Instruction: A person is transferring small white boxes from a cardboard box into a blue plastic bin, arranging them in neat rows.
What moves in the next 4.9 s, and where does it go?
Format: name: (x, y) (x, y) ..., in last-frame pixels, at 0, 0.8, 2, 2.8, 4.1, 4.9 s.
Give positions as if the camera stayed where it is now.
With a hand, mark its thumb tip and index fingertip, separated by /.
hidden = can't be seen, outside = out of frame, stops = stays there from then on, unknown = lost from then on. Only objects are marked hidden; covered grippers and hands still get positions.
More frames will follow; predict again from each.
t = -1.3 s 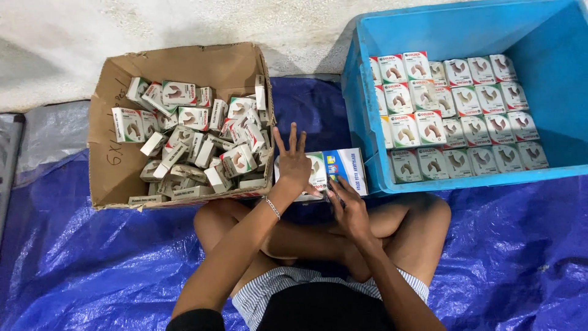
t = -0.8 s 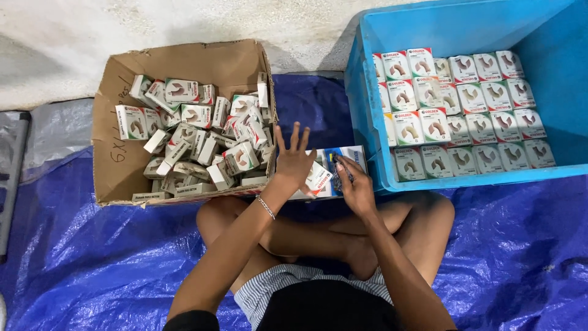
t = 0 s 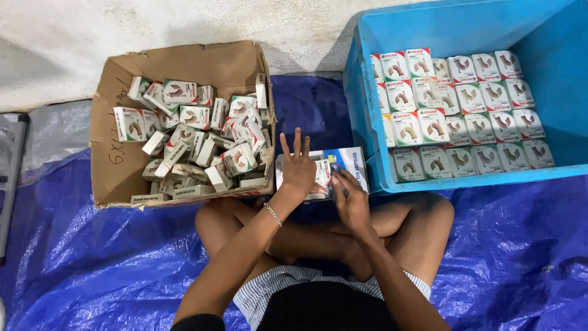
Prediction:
small dark blue hand tool: (339, 180) (338, 179) (343, 184) (337, 158) (342, 186) (343, 179)
left hand: (317, 190)/(303, 172) (317, 188)/(305, 169) (327, 190)/(301, 178) (319, 193)/(303, 155) stops
right hand: (333, 178)/(332, 171) (329, 180)/(331, 170) (335, 179)/(334, 170) (331, 153)/(331, 147) (333, 186)/(335, 176) (329, 174)/(336, 173)

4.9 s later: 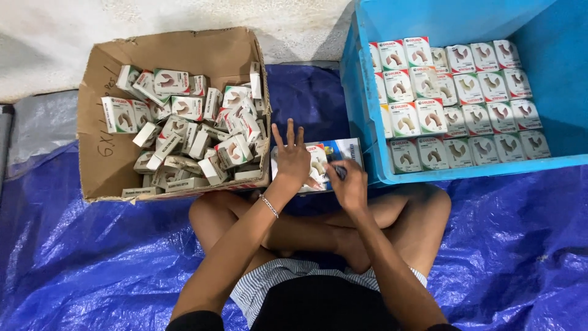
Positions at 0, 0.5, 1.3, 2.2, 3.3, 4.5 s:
small dark blue hand tool: (339, 171) (333, 148) (346, 178) (336, 151) (342, 176) (339, 180)
left hand: (314, 189)/(300, 150) (312, 189)/(299, 151) (319, 189)/(298, 158) (318, 183)/(305, 161) (317, 183)/(306, 161) (313, 183)/(298, 167)
right hand: (325, 166)/(332, 164) (324, 139)/(327, 139) (333, 170)/(338, 172) (324, 143)/(328, 142) (326, 169)/(331, 169) (329, 173)/(336, 174)

